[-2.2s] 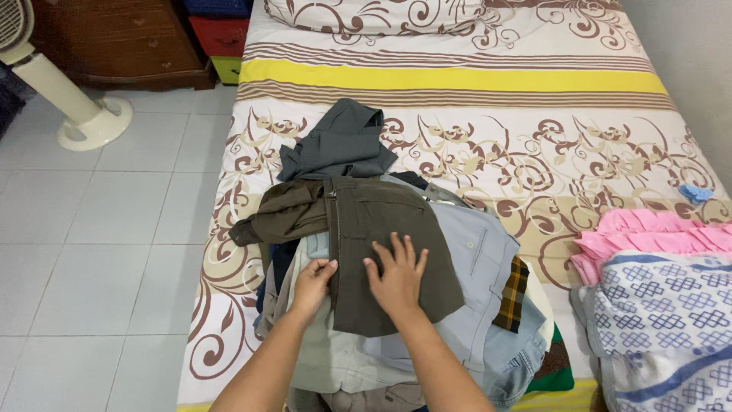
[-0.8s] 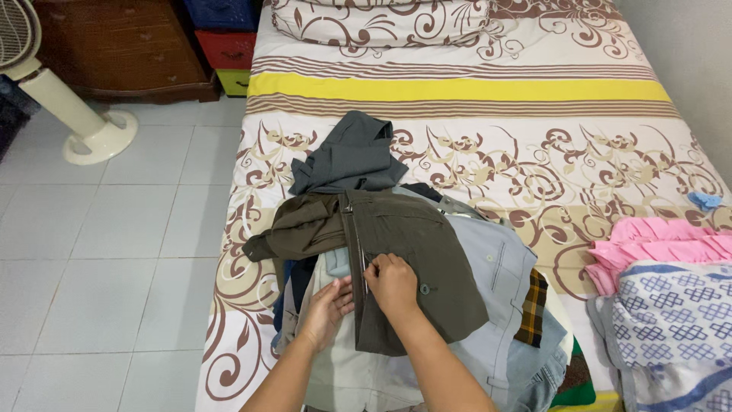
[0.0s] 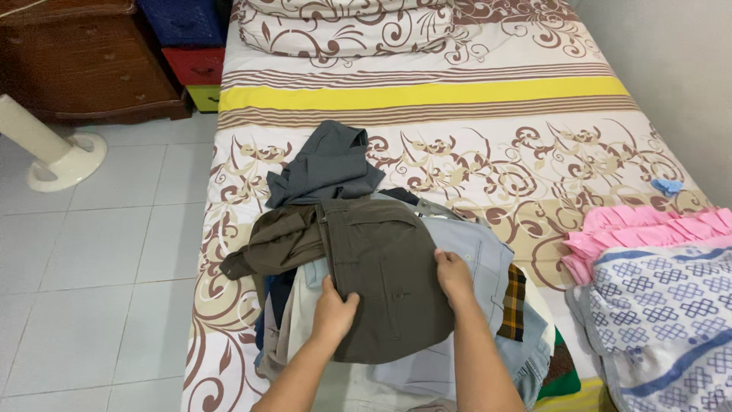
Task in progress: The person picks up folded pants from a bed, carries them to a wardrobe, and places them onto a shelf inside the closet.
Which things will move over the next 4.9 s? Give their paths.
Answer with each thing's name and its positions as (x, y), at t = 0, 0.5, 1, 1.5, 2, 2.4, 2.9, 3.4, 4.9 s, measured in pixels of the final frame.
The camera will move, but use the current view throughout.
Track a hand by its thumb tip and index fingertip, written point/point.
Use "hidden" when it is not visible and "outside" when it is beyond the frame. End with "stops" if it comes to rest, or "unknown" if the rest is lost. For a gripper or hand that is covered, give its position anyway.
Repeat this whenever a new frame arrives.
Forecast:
folded dark olive pants: (385, 280) (374, 301) (335, 330) (347, 341) (349, 345) (368, 328) (365, 328) (366, 331) (367, 338)
left hand: (355, 292)/(330, 275) (332, 312)/(316, 279) (283, 347)/(272, 321) (300, 332)/(296, 301) (327, 297)/(305, 287) (339, 290)/(335, 259) (337, 286)/(323, 272) (339, 303)/(314, 294) (348, 302)/(346, 293)
right hand: (437, 248)/(440, 253) (422, 302)/(421, 291) (406, 311)/(407, 307) (431, 328)/(428, 323) (426, 310)/(413, 306) (444, 316)/(430, 302) (432, 308)/(435, 299) (430, 300)/(439, 292) (423, 322)/(439, 299)

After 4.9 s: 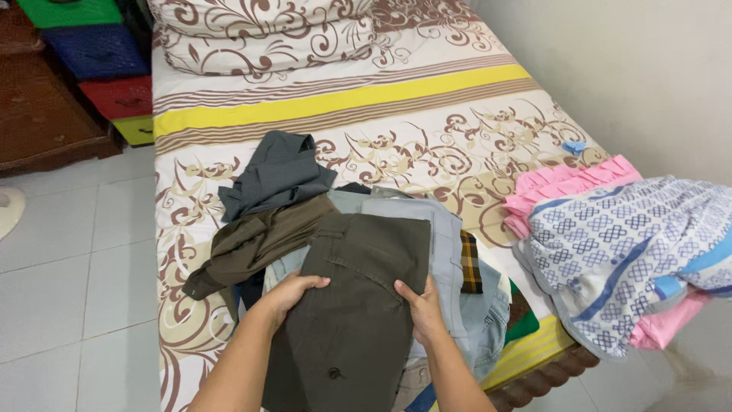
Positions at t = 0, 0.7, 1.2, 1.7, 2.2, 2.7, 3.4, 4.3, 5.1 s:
folded dark olive pants: (349, 311) (250, 285) outside hidden hidden hidden hidden hidden hidden
left hand: (326, 282)/(321, 279) (171, 270)/(203, 258) outside unknown
right hand: (395, 282)/(405, 263) (291, 242)/(296, 209) outside unknown

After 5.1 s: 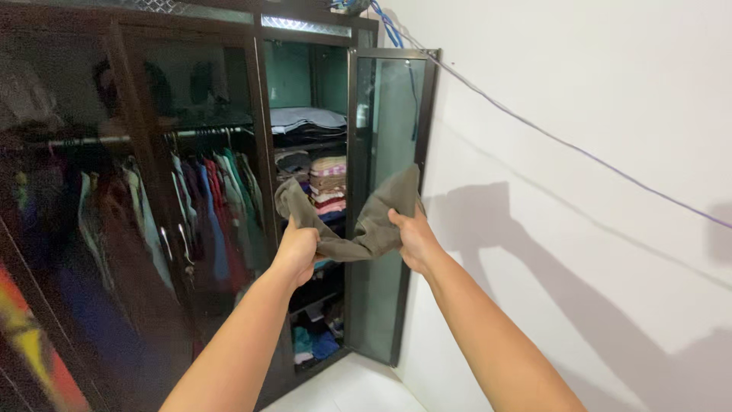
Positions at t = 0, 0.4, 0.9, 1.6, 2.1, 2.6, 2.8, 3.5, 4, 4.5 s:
folded dark olive pants: (357, 229) (324, 184) (326, 140) (320, 100) (307, 87) (300, 83) (290, 102) (296, 104) (294, 92) (290, 99)
left hand: (318, 237)/(301, 201) (293, 186)/(288, 152) (307, 146)/(295, 110) (302, 106)/(298, 72) (291, 98)/(289, 67) (280, 95)/(283, 65) (274, 109)/(263, 107) (266, 100)/(273, 103) (293, 104)/(289, 97) (269, 109)/(270, 99)
right hand: (390, 208)/(398, 186) (349, 161)/(355, 145) (348, 124)/(349, 112) (336, 92)/(336, 83) (321, 82)/(323, 74) (313, 83)/(316, 74) (321, 101)/(324, 102) (325, 106)/(335, 110) (312, 109)/(312, 100) (318, 112)/(313, 99)

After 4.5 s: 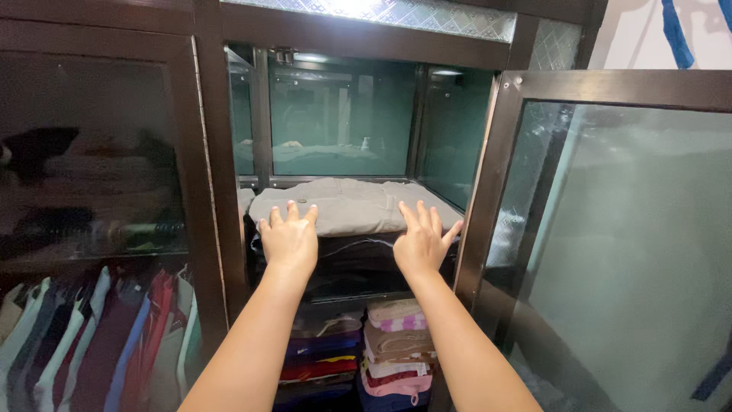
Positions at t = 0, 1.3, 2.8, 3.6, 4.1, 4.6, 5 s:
left hand: (304, 231)/(312, 206) (345, 216)/(313, 201) (351, 243)/(322, 213) (344, 271)/(331, 213) (327, 266)/(335, 211) (327, 264)/(333, 212) (353, 261)/(331, 209)
right hand: (411, 236)/(403, 205) (386, 208)/(404, 202) (344, 245)/(368, 217) (364, 269)/(370, 208) (406, 244)/(384, 208) (402, 250)/(383, 211) (388, 254)/(389, 207)

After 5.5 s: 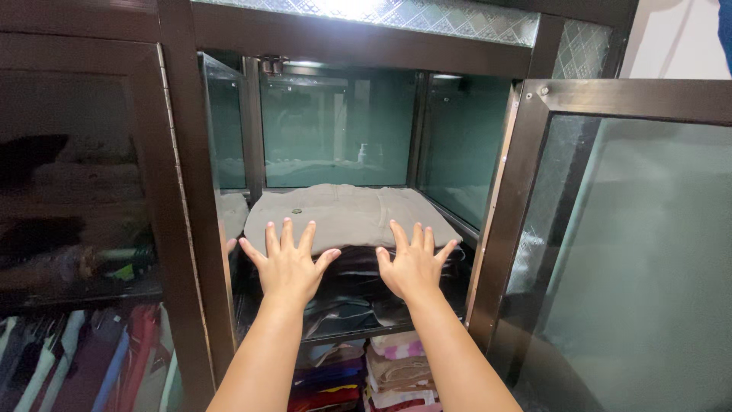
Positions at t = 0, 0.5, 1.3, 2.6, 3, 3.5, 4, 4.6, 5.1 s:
left hand: (338, 254)/(309, 223) (326, 247)/(314, 215) (321, 252)/(307, 213) unknown
right hand: (381, 251)/(396, 221) (404, 245)/(394, 219) (358, 243)/(364, 213) unknown

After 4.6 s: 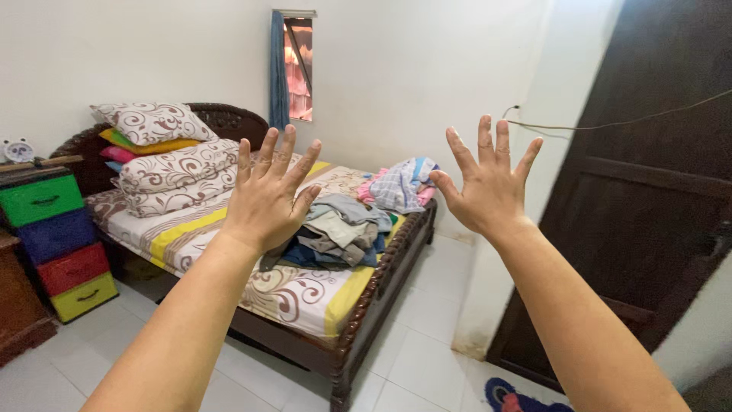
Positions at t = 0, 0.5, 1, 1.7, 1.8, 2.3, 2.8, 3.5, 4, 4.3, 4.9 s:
left hand: (316, 189)/(316, 144) (280, 175)/(279, 142) (283, 134)/(281, 110) (242, 120)/(240, 100) (232, 120)/(231, 100) (219, 127)/(220, 110) (248, 118)/(249, 103) (270, 114)/(271, 102) (270, 115)/(273, 102) (273, 132)/(275, 120) (287, 185)/(291, 182)
right hand: (433, 175)/(450, 132) (347, 160)/(358, 129) (319, 123)/(326, 98) (267, 109)/(274, 90) (258, 111)/(266, 92) (248, 118)/(257, 102) (274, 113)/(281, 99) (290, 113)/(296, 100) (290, 118)/(299, 107) (291, 141)/(301, 132) (313, 199)/(317, 199)

